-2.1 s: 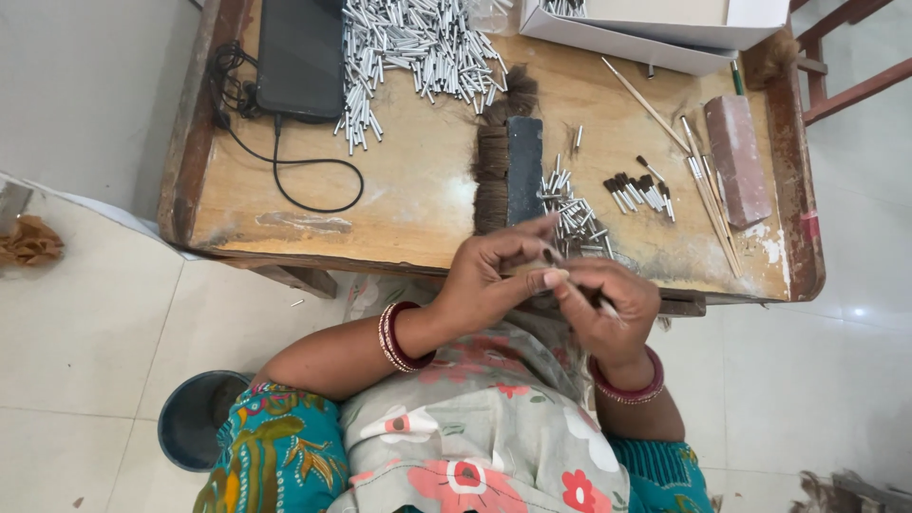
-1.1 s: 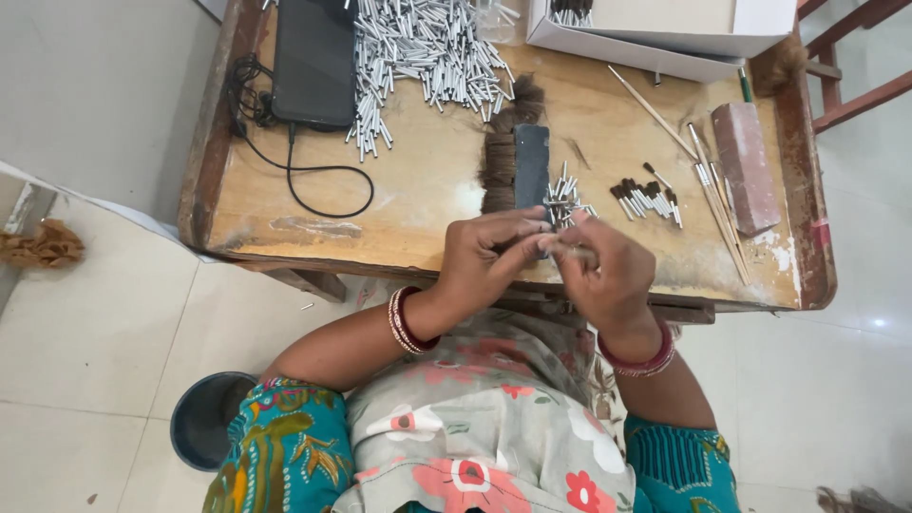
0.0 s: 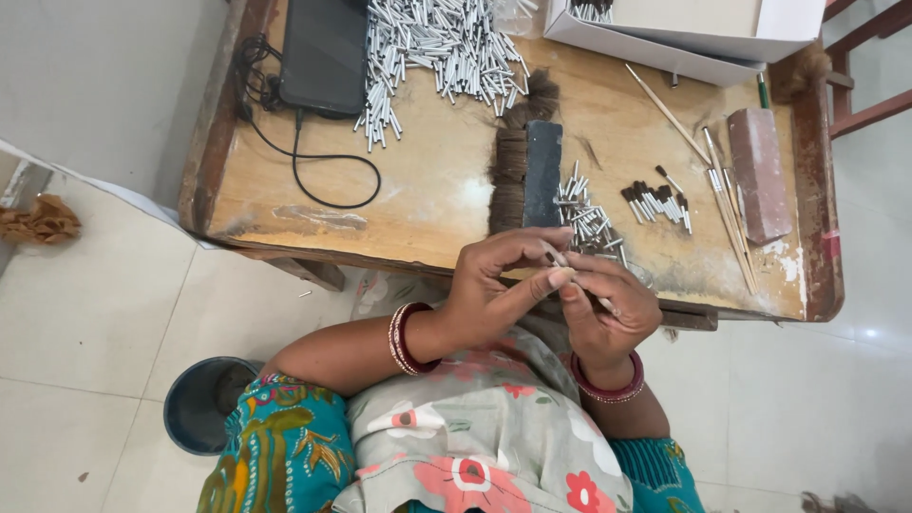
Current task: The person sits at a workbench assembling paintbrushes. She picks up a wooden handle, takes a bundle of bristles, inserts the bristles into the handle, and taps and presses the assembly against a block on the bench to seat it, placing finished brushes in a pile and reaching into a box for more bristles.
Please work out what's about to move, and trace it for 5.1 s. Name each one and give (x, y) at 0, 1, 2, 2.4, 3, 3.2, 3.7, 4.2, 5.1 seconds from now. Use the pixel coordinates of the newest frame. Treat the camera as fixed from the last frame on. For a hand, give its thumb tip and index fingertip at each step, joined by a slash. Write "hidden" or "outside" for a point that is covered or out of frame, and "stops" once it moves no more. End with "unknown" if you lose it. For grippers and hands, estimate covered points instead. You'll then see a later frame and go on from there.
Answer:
thin wooden stick tool: (598, 298) (635, 251) (614, 252) (605, 252) (605, 304) (604, 308) (595, 364) (664, 213) (591, 278)
silver metal ferrule: hidden hidden (556, 217) (542, 215) (557, 252) (558, 273) (563, 266) (648, 192) hidden
left hand: (557, 274)/(560, 268) (555, 248)/(547, 195) (553, 231)/(558, 227) (538, 219)/(541, 218) (561, 271)/(559, 263) (548, 259)/(552, 264) (558, 281)/(551, 289) (523, 198)/(515, 172) (563, 272)/(569, 254)
right hand: (564, 279)/(573, 271) (617, 237)/(619, 225) (568, 252)/(613, 217) (581, 254)/(589, 244) (568, 281)/(580, 273) (567, 290)/(579, 280) (562, 306)/(571, 301) (656, 212)/(667, 203) (573, 265)/(585, 262)

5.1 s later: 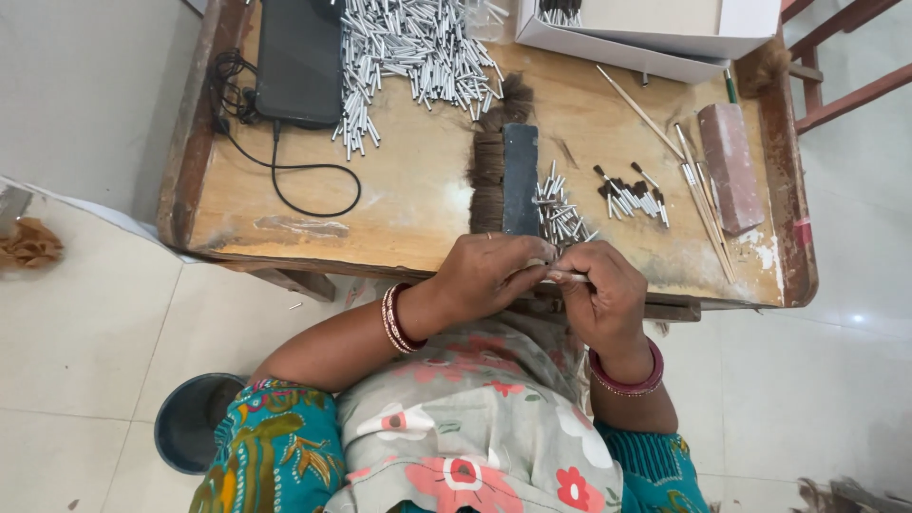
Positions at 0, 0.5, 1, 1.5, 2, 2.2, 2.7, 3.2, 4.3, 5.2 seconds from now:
thin wooden stick tool: (570, 276) (600, 236) (627, 217) hidden hidden hidden (594, 300) hidden (577, 286) (574, 327)
small bundle of brown bristles: hidden hidden (636, 230) hidden hidden hidden hidden hidden (582, 294) hidden
silver metal ferrule: hidden hidden hidden (535, 202) (532, 211) (525, 211) (539, 246) (516, 211) (538, 246) (536, 254)
left hand: (543, 272)/(548, 254) (502, 197)/(494, 176) (521, 213)/(519, 192) (533, 213)/(538, 212) (528, 217)/(534, 218) (523, 214)/(525, 217) (544, 254)/(549, 260) (507, 218)/(514, 214) (533, 265)/(539, 262) (530, 272)/(538, 270)
right hand: (552, 265)/(563, 261) (594, 236)/(592, 225) (593, 212)/(610, 206) (577, 248)/(600, 217) (572, 248)/(581, 240) (567, 253)/(580, 244) (551, 256)/(566, 258) (558, 256)/(564, 240) (538, 272)/(545, 259) (548, 290)/(558, 289)

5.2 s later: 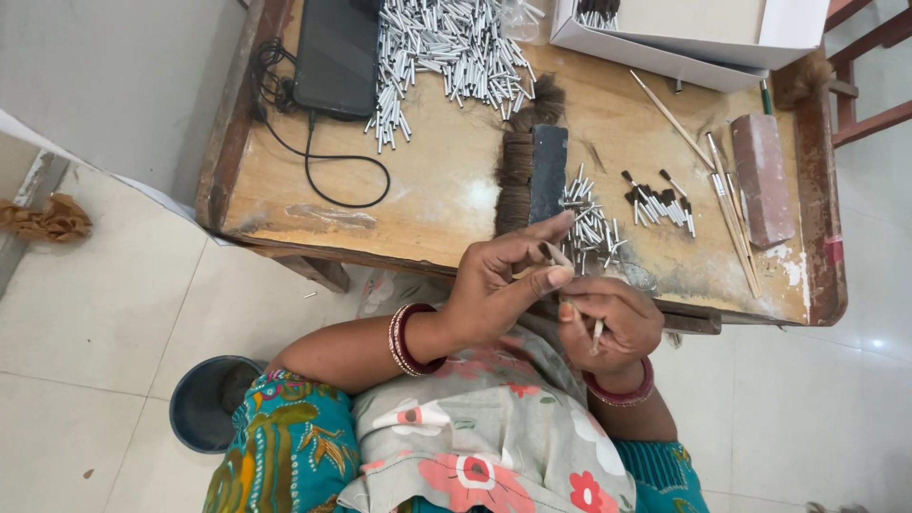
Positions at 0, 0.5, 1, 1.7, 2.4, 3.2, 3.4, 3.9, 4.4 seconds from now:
thin wooden stick tool: (597, 332) (681, 217) (466, 298) (487, 284) (550, 304) (660, 344) (652, 337) (676, 222) (662, 251)
silver metal ferrule: (557, 256) (599, 235) (644, 211) (644, 211) (644, 211) (644, 211) (644, 211) hidden hidden
left hand: (556, 274)/(564, 272) (493, 181)/(483, 156) (477, 166)/(472, 152) (345, 287)/(352, 289) (443, 249)/(445, 244) (599, 310)/(617, 298) (579, 328)/(601, 309) (530, 237)/(529, 226) (529, 230)/(532, 226)
right hand: (573, 293)/(583, 293) (655, 225)/(672, 218) (469, 311)/(457, 297) (478, 302)/(469, 270) (557, 316)/(555, 307) (615, 326)/(633, 318) (619, 316)/(631, 303) (659, 230)/(678, 240) (586, 282)/(593, 276)

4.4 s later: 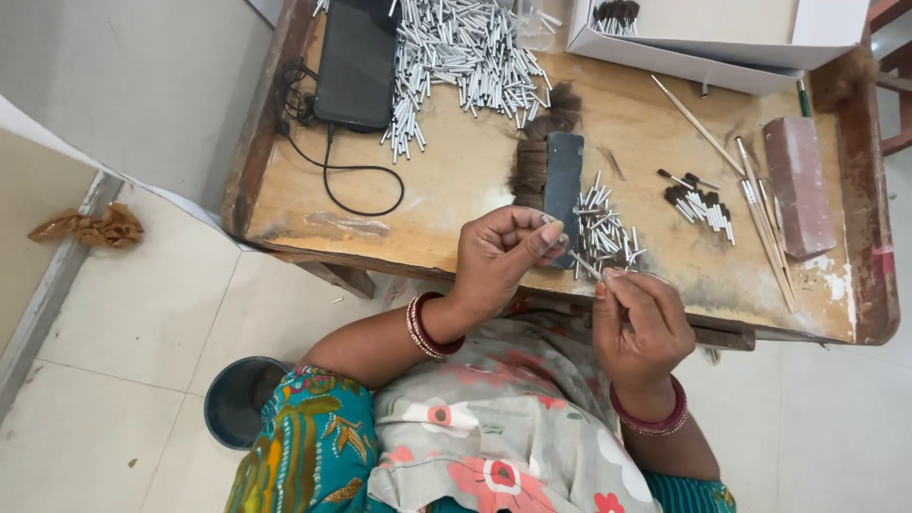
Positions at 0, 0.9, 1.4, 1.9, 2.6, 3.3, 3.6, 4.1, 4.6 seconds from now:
thin wooden stick tool: (684, 250) (641, 322) (628, 342) (696, 228) (656, 283) (643, 289) (637, 292) (627, 296) (634, 322)
silver metal ferrule: (553, 225) (586, 265) (582, 284) (671, 206) hidden hidden hidden hidden hidden
silver metal ferrule: hidden hidden hidden hidden (610, 239) (572, 224) (567, 230) (583, 253) (589, 283)
left hand: (548, 230)/(551, 226) (585, 285)/(591, 275) (589, 291)/(593, 297) (550, 223)/(540, 195) (600, 242)/(604, 233) (564, 229)/(571, 228) (564, 234)/(569, 234) (574, 257)/(577, 254) (572, 268)/(583, 269)
right hand: (604, 279)/(611, 272) (602, 293)/(610, 287) (598, 301)/(610, 296) (677, 227)/(688, 217) (619, 253)/(637, 252) (613, 274)/(623, 262) (607, 272)/(617, 267) (595, 287)/(610, 270) (598, 300)/(608, 295)

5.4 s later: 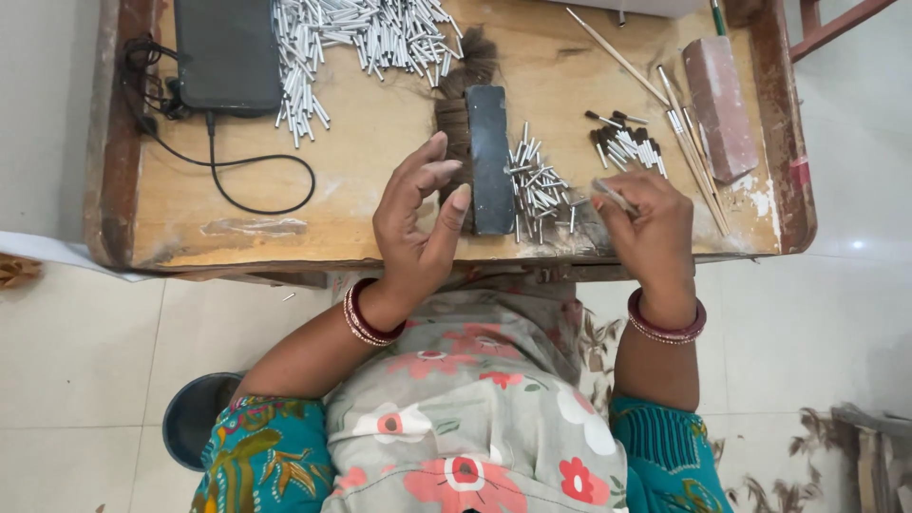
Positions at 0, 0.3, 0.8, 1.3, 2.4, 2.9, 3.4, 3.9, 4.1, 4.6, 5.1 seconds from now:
thin wooden stick tool: (614, 197) (605, 198) (589, 214) (570, 233) (583, 293) (623, 202) (606, 210) (576, 229) (577, 243) (580, 282) (579, 293)
silver metal ferrule: hidden hidden (500, 187) (491, 206) (519, 258) (595, 171) (589, 162) stops
silver metal ferrule: hidden hidden hidden hidden hidden hidden hidden (501, 189) (508, 197) (526, 239) (534, 246)
left hand: (462, 189)/(455, 162) (492, 211)/(483, 181) (508, 198)/(503, 186) (500, 201)/(502, 201) (525, 255)/(527, 260) (507, 210)/(495, 166) (495, 202)/(493, 181) (497, 199)/(503, 195) (507, 207)/(511, 205) (525, 259)/(530, 249) (523, 260)/(534, 253)
right hand: (603, 192)/(606, 181) (584, 204)/(596, 199) (553, 203)/(567, 169) (541, 232)/(550, 225) (542, 272)/(554, 264) (606, 191)/(613, 188) (588, 203)/(604, 196) (550, 239)/(557, 224) (545, 238)/(554, 229) (542, 266)/(550, 255) (545, 276)/(555, 266)

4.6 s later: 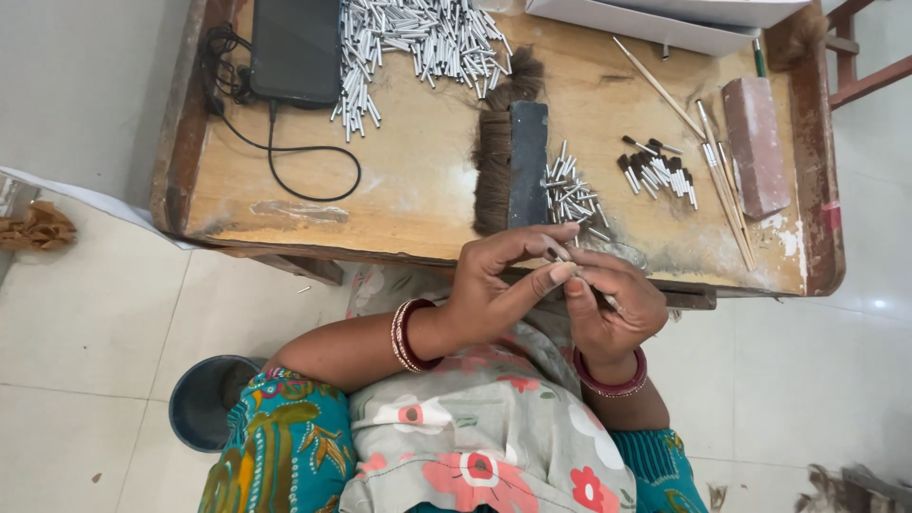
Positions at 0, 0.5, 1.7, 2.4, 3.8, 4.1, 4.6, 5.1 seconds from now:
thin wooden stick tool: (606, 296) (604, 307) (615, 234) hidden (628, 317) (594, 346) (629, 193) (616, 193)
small bundle of brown bristles: hidden hidden (638, 243) hidden hidden hidden hidden (628, 209)
silver metal ferrule: hidden hidden (564, 214) (541, 194) (563, 268) (559, 261) (618, 172) hidden
left hand: (557, 268)/(561, 260) (554, 269)/(564, 264) (552, 232)/(554, 219) (535, 197)/(541, 196) (547, 251)/(555, 252) (562, 272)/(560, 274) (503, 185)/(493, 160) (521, 202)/(517, 178)
right hand: (570, 277)/(578, 268) (572, 287)/(581, 279) (592, 234)/(608, 224) (590, 235)/(609, 229) (575, 283)/(585, 275) (560, 295)/(570, 294) (618, 188)/(629, 175) (591, 203)/(599, 195)

